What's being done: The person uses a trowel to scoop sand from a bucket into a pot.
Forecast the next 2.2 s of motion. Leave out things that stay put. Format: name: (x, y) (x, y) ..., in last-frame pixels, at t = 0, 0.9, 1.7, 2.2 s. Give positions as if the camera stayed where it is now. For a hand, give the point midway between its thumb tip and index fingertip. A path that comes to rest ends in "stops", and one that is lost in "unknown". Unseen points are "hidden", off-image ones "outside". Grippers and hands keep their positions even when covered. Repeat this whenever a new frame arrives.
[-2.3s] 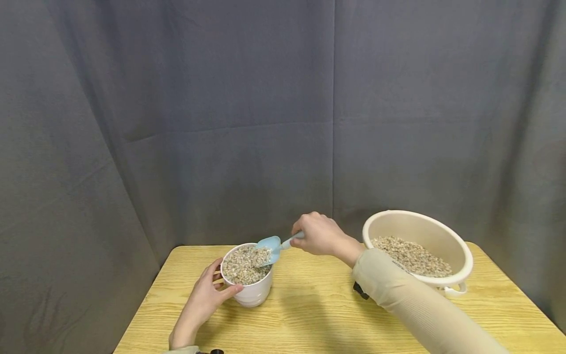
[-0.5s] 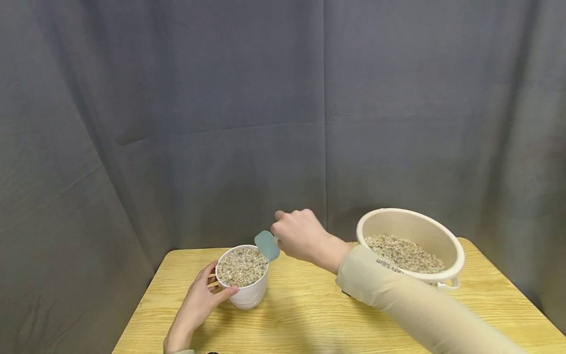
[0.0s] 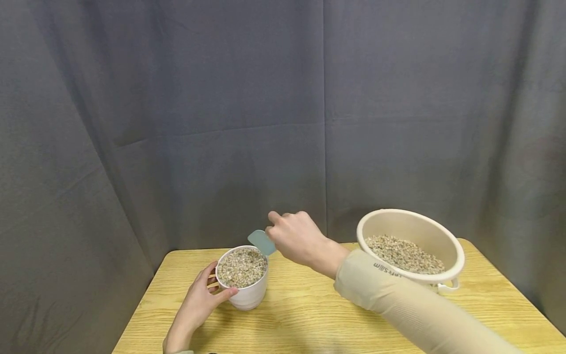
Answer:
light blue plastic trowel: (265, 241) (271, 237) (272, 240) (281, 236)
right hand: (281, 231) (288, 232) (288, 234) (297, 232)

